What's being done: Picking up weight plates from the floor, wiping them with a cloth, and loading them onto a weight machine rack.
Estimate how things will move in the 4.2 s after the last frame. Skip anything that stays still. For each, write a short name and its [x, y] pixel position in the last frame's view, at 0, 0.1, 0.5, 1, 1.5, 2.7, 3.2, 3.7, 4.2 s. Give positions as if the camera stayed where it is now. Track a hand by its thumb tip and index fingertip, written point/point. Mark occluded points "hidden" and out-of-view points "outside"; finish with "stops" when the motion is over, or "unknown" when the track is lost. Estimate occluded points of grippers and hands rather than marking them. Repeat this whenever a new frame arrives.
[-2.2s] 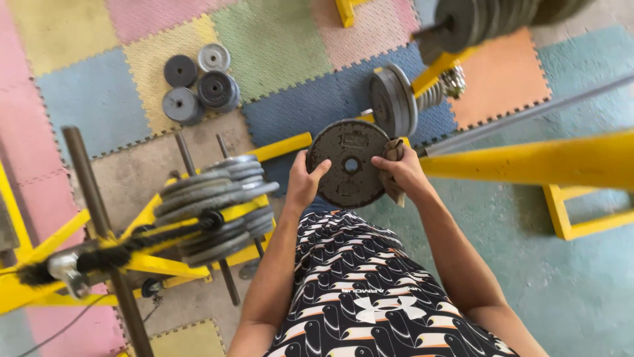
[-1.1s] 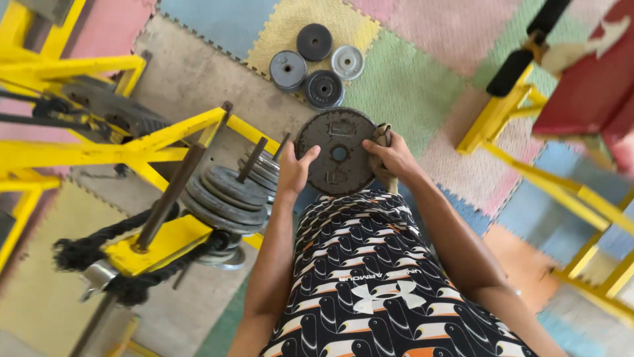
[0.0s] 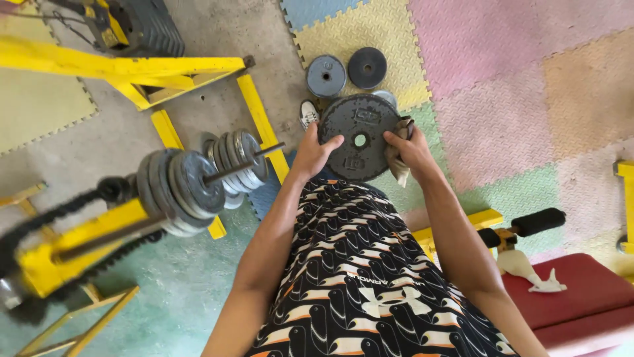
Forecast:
dark gray weight plate with embossed labels: [360, 139] [352, 121] [334, 88] [328, 81] [329, 81] [327, 74] stops
brown wiping cloth: [400, 151] [392, 134] [366, 98] [352, 86] [347, 80] [341, 85] [357, 80] [360, 108] [313, 166]
left hand: [340, 137]/[330, 122] [333, 116]/[323, 104] [316, 80]/[306, 73] [315, 80]/[309, 73] [319, 84]/[314, 79] [323, 75]/[303, 78] [330, 77]/[303, 75] [324, 127]/[283, 128] [292, 233]/[256, 252]
right hand: [387, 134]/[394, 134] [380, 118]/[386, 118] [356, 83]/[360, 81] [344, 75]/[349, 73] [339, 71]/[343, 67] [336, 79]/[341, 68] [349, 78]/[352, 69] [349, 108]/[345, 96] [305, 175]/[297, 163]

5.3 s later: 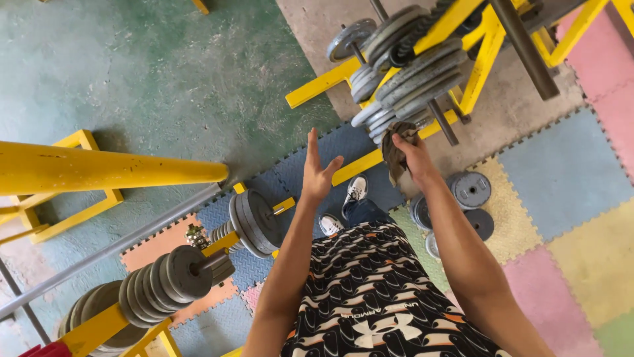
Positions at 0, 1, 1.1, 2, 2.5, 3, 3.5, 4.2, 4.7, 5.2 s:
dark gray chipped weight plate: [392, 28] [392, 28] [392, 28] [392, 28] [392, 28] [392, 28] [386, 27] [382, 15] [379, 22] [373, 9]
brown wiping cloth: [396, 149] [358, 62] [351, 57] [364, 46] [363, 50] [344, 48] [351, 39] [354, 29] [355, 31] hidden
left hand: [341, 159]/[312, 130] [266, 26]/outside [254, 10]/outside outside outside [392, 14]/[416, 13] [391, 15]/[417, 12] [383, 1]/[409, 7] [394, 11]/[396, 19] [383, 0]/[387, 8]
right hand: [396, 136]/[393, 132] [357, 44]/[360, 47] [354, 36]/[358, 39] [375, 29]/[374, 38] [371, 37]/[375, 48] [358, 50]/[357, 63] [360, 39]/[354, 53] [354, 22]/[359, 34] [359, 19]/[361, 37] [355, 10]/[356, 27]

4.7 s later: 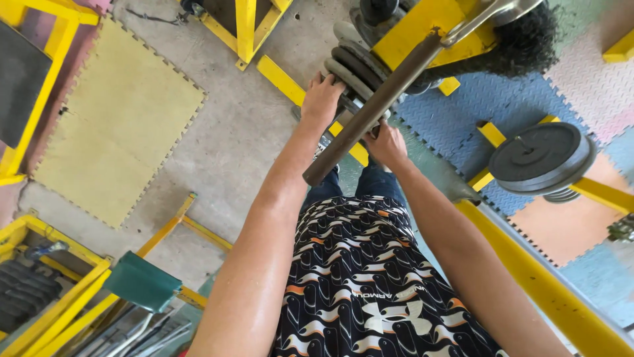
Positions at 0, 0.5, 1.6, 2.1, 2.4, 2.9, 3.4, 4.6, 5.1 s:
dark gray chipped weight plate: [357, 107] [342, 120] [313, 140] [310, 161] [348, 171] [532, 159] outside outside outside
brown wiping cloth: [375, 132] hidden [330, 153] [348, 170] [396, 178] [579, 181] outside outside outside
left hand: [335, 94]/[342, 88] [325, 112]/[330, 103] [297, 125]/[300, 122] [289, 139]/[288, 135] [323, 150]/[331, 145] [525, 132]/[521, 117] outside outside outside
right hand: [364, 133]/[376, 122] [357, 141]/[364, 132] [321, 160]/[333, 153] [326, 163]/[340, 157] [381, 152]/[386, 157] [590, 148]/[581, 151] outside outside outside

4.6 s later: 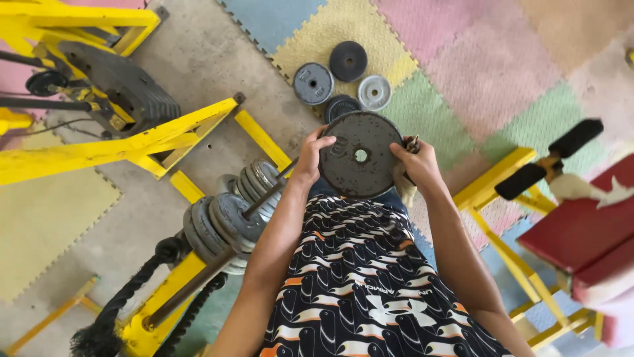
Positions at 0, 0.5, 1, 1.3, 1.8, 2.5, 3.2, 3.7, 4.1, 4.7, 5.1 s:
dark gray chipped weight plate: [361, 155] [363, 111] [344, 90] [325, 80] stops
brown wiping cloth: [405, 171] [408, 106] [380, 84] [356, 77] [341, 77] [341, 81] [345, 89] [353, 61] [382, 62] [363, 135] [355, 231]
left hand: [332, 139]/[338, 127] [326, 105]/[330, 105] [321, 100]/[317, 103] [307, 90]/[303, 90] [305, 90]/[299, 91] [309, 85]/[300, 92] [320, 79]/[301, 87] [331, 76]/[314, 80] [340, 83]/[318, 81] [344, 172]/[317, 177] [359, 277]/[335, 281]
right hand: [393, 146]/[397, 148] [386, 94]/[388, 92] [364, 75]/[362, 70] [344, 72]/[341, 65] [330, 71]/[330, 62] [334, 76]/[332, 66] [335, 79]/[332, 68] [353, 64]/[348, 45] [383, 65]/[369, 42] [366, 137]/[336, 125] [357, 234]/[330, 227]

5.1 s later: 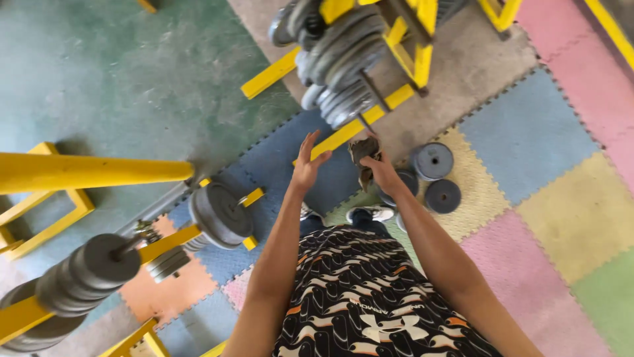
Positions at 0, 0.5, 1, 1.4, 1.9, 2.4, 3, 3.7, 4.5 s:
brown wiping cloth: [364, 158] [302, 142] [289, 110] [289, 88] [258, 51] [228, 14] [285, 24] [280, 22] [274, 21]
left hand: [328, 154]/[318, 132] [246, 153]/[238, 132] [232, 122]/[224, 103] [234, 91]/[233, 85] [199, 37]/[202, 30] outside outside outside outside
right hand: [364, 159]/[368, 135] [301, 143]/[305, 117] [286, 105]/[291, 82] [286, 79]/[286, 64] [251, 41]/[257, 35] [220, 7]/[234, 2] [284, 9]/[297, 13] outside/[302, 13] outside/[297, 4]

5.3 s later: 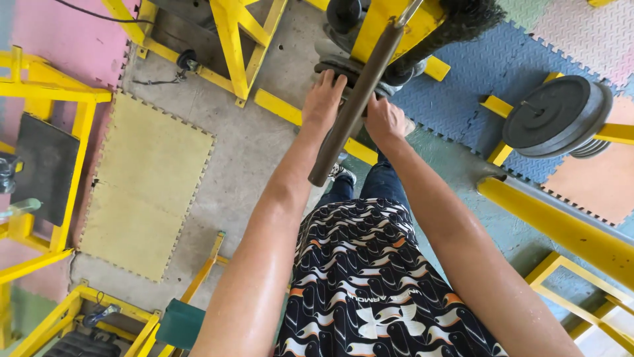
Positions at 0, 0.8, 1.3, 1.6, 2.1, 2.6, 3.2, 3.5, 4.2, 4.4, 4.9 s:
gray-beige Sports Authority weight plate: [354, 91] [353, 98] [339, 123] [333, 134] [328, 141] [319, 151] [318, 170] [346, 161] [506, 122] [555, 103] [605, 37]
brown wiping cloth: [407, 126] [372, 113] [358, 135] [354, 142] [347, 153] [340, 164] [347, 161] [391, 155] [577, 114] [633, 105] outside
left hand: [338, 99]/[341, 78] [336, 95]/[338, 89] [319, 111]/[321, 108] [311, 132]/[314, 121] [303, 125]/[303, 123] [291, 133]/[295, 140] [297, 168]/[286, 156] [324, 149]/[310, 136] [526, 94]/[498, 81] [592, 67]/[561, 53] outside
right hand: [371, 113]/[372, 98] [363, 119]/[370, 104] [352, 142]/[356, 129] [345, 153]/[348, 138] [338, 165]/[348, 162] [330, 170]/[339, 164] [330, 164]/[341, 160] [374, 142]/[382, 147] [563, 99]/[559, 103] [626, 82]/[618, 87] outside

